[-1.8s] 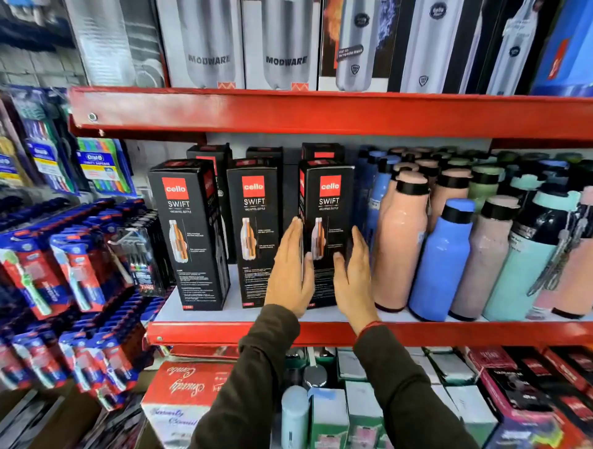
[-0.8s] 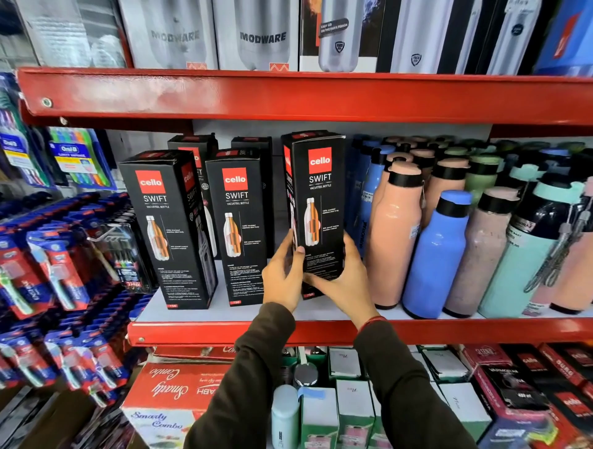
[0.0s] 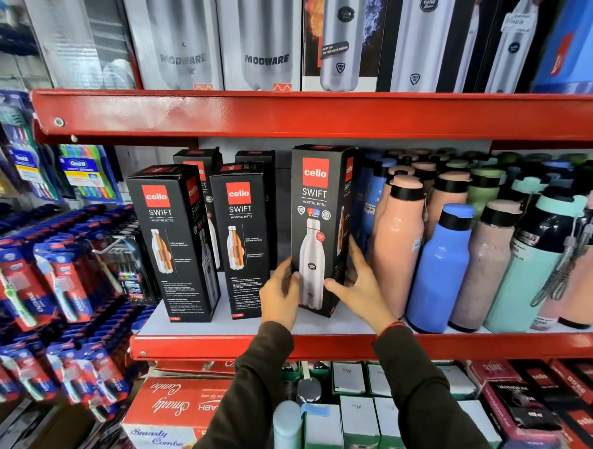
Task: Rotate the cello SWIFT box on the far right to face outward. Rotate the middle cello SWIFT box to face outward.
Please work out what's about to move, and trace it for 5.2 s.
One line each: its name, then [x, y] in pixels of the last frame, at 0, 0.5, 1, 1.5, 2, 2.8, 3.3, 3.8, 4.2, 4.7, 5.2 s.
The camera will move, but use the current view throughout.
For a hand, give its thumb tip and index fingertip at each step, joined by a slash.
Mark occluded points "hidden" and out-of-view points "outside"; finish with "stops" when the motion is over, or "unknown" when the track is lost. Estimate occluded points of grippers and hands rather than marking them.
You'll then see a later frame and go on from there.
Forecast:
black cello SWIFT bottle box: [243, 241] [243, 241] [243, 241] [243, 241] [243, 241] [248, 227] [244, 232] [236, 233] [245, 234] [252, 236] [253, 235]
left hand: [295, 276]/[290, 257] [303, 287]/[296, 266] [301, 285]/[294, 268] [298, 286]/[289, 268] [234, 279]/[217, 255] [214, 270]/[226, 258] [220, 278]/[217, 254] [225, 282]/[218, 263] [229, 283]/[225, 263] [233, 284]/[229, 263] [213, 287]/[208, 265]
right hand: [324, 283]/[348, 238] [335, 284]/[341, 246] [332, 281]/[339, 250] [338, 283]/[342, 272] [273, 283]/[276, 260] [238, 282]/[260, 254] [241, 284]/[268, 249] [251, 283]/[268, 247] [260, 278]/[272, 251] [265, 283]/[276, 258] [252, 284]/[254, 272]

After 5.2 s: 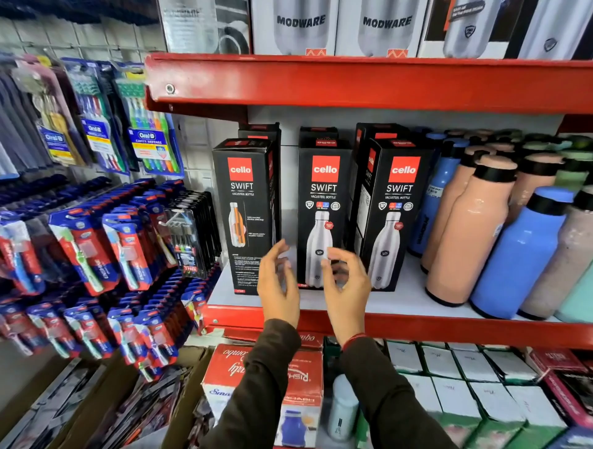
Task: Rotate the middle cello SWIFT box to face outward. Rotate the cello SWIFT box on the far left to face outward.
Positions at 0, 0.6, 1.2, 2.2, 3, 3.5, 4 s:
black cello SWIFT bottle box: [247, 217] [247, 217] [250, 205] [241, 213] [250, 215] [243, 223] [237, 226]
left hand: [287, 263]/[283, 241] [231, 258]/[223, 240] [208, 240]/[227, 237] [223, 252]/[223, 239] [228, 254]/[228, 245] [220, 270]/[218, 260] [212, 271]/[203, 256]
right hand: [326, 262]/[328, 251] [271, 260]/[278, 242] [231, 255]/[260, 233] [255, 254]/[267, 222] [262, 252]/[270, 236] [259, 267]/[269, 249] [268, 271]/[273, 255]

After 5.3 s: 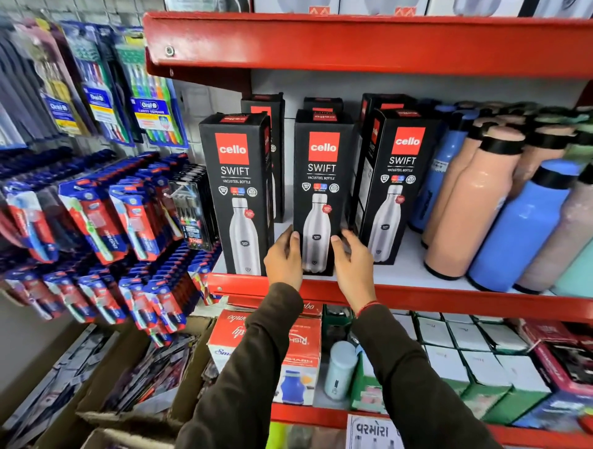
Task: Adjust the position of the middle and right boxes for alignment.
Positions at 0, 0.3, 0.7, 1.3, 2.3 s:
black cello SWIFT bottle box: [393, 187] [393, 187] [393, 187] [393, 187] [395, 200]
left hand: [295, 234]/[294, 229] [294, 243]/[291, 236] [293, 245]/[288, 237] [362, 235]/[363, 213] [368, 244]/[363, 238]
right hand: [334, 239]/[339, 229] [336, 249]/[338, 236] [336, 250]/[338, 238] [402, 234]/[417, 216] [406, 249]/[403, 240]

